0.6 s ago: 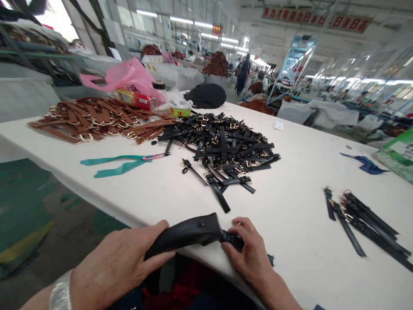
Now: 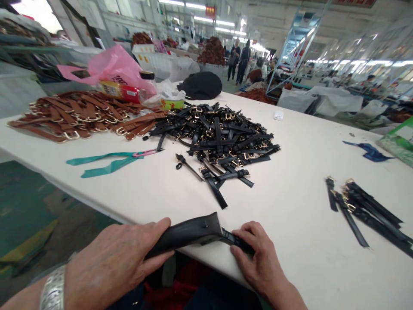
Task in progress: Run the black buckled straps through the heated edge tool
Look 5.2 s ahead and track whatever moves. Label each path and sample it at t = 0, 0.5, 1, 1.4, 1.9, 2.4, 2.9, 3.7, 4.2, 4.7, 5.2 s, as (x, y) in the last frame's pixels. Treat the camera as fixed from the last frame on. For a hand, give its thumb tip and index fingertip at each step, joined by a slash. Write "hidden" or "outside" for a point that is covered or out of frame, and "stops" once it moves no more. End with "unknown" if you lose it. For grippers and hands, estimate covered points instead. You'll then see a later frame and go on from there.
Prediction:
black handheld edge tool with hose: (185, 234) (200, 231) (203, 236) (190, 233) (192, 232) (192, 217) (171, 229) (184, 245) (201, 249) (202, 252) (187, 232)
left hand: (167, 247)/(165, 241) (184, 242)/(183, 235) (185, 245)/(186, 240) (174, 243)/(171, 238) (176, 245)/(175, 239) (181, 234)/(176, 226) (151, 245)/(147, 242) (163, 259)/(163, 253) (171, 258)/(185, 250) (165, 259)/(182, 255) (171, 249)/(165, 243)
right hand: (237, 248)/(231, 237) (240, 246)/(240, 217) (238, 244)/(240, 220) (239, 247)/(240, 221) (240, 246)/(240, 223) (237, 245)/(236, 228) (236, 242)/(228, 245) (236, 252)/(233, 241) (242, 254)/(235, 230) (244, 257)/(235, 223) (246, 259)/(235, 227)

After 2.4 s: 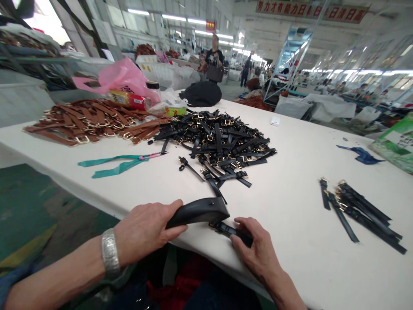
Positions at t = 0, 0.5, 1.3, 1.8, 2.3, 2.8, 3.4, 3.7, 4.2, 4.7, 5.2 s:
black handheld edge tool with hose: (196, 212) (177, 221) (188, 237) (204, 239) (205, 242) (191, 225) (185, 233) (184, 234) (183, 236) (182, 233) (191, 228)
left hand: (186, 226)/(181, 220) (160, 234)/(156, 233) (170, 248)/(169, 243) (178, 245)/(190, 241) (173, 246)/(188, 244) (178, 239)/(172, 234) (166, 244)/(167, 238) (165, 245)/(167, 238) (161, 246)/(162, 241) (164, 243)/(164, 239) (175, 236)/(173, 232)
right hand: (237, 238)/(235, 223) (236, 235)/(228, 238) (236, 245)/(233, 235) (241, 246)/(235, 224) (243, 249)/(235, 218) (244, 251)/(234, 221) (228, 239)/(223, 240) (227, 241)/(226, 245) (224, 234)/(222, 236) (227, 233)/(220, 235) (229, 232)/(222, 234)

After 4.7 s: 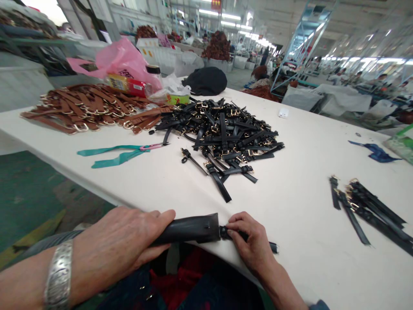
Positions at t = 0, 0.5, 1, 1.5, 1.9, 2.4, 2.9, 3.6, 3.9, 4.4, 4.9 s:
black handheld edge tool with hose: (185, 230) (195, 225) (192, 235) (179, 228) (198, 227) (191, 235) (185, 234) (183, 218) (207, 236) (201, 219) (188, 227)
left hand: (166, 240)/(166, 235) (177, 233)/(175, 228) (169, 244)/(168, 239) (160, 241)/(161, 233) (181, 237)/(178, 230) (170, 242)/(170, 236) (167, 241)/(166, 236) (165, 230)/(164, 223) (188, 244)/(192, 238) (185, 231)/(180, 225) (173, 240)/(170, 231)
right hand: (232, 231)/(224, 233) (234, 230)/(226, 232) (233, 231)/(226, 232) (233, 231)/(226, 233) (235, 230)/(228, 234) (234, 231)/(227, 234) (234, 228)/(228, 229) (244, 241)/(238, 234) (249, 240)/(245, 218) (249, 244)/(245, 224) (243, 244)/(239, 238)

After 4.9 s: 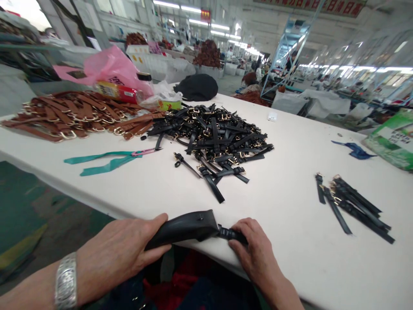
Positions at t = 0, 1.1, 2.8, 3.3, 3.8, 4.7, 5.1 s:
black handheld edge tool with hose: (182, 228) (160, 221) (153, 223) (155, 221) (158, 219) (169, 221) (171, 220)
black strap with gold buckle: (239, 236) (311, 199) hidden hidden hidden hidden hidden
black strap with gold buckle: (212, 184) (212, 184) (246, 229) (245, 245) (232, 254) (226, 225) (235, 224)
left hand: (167, 241)/(163, 234) (143, 237)/(142, 232) (136, 242)/(139, 233) (140, 237)/(138, 233) (143, 235)/(139, 233) (155, 235)/(151, 230) (159, 235)/(151, 231)
right hand: (236, 241)/(232, 236) (301, 205)/(300, 196) (255, 237)/(246, 233) (254, 247)/(247, 240) (243, 263)/(236, 256) (213, 226)/(210, 217) (225, 224)/(219, 215)

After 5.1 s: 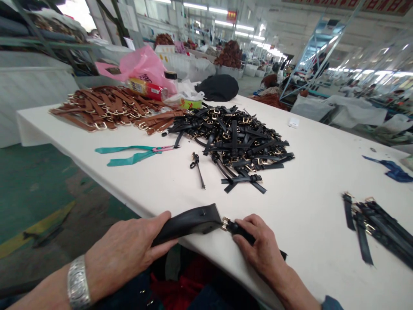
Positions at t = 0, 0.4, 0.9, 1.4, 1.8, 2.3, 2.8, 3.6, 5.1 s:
black handheld edge tool with hose: (186, 223) (197, 226) (200, 218) (199, 223) (208, 225) (200, 225) (201, 226) (203, 228) (211, 210)
left hand: (173, 238)/(165, 231) (184, 240)/(176, 234) (189, 233)/(181, 224) (186, 237)/(180, 228) (193, 239)/(188, 229) (187, 236)/(179, 230) unknown

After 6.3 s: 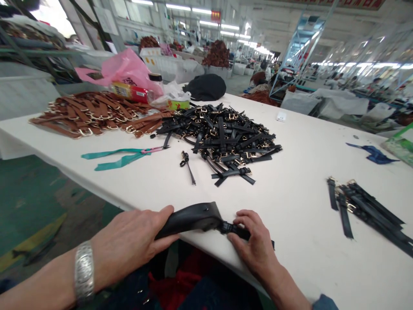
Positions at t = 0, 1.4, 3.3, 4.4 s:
black handheld edge tool with hose: hidden (180, 211) (199, 223) (187, 219)
black strap with gold buckle: (243, 232) (236, 227) (248, 232) (237, 227)
right hand: (235, 234)/(234, 228) (233, 221)/(229, 226) (238, 234)/(237, 228) (239, 234)/(232, 230)

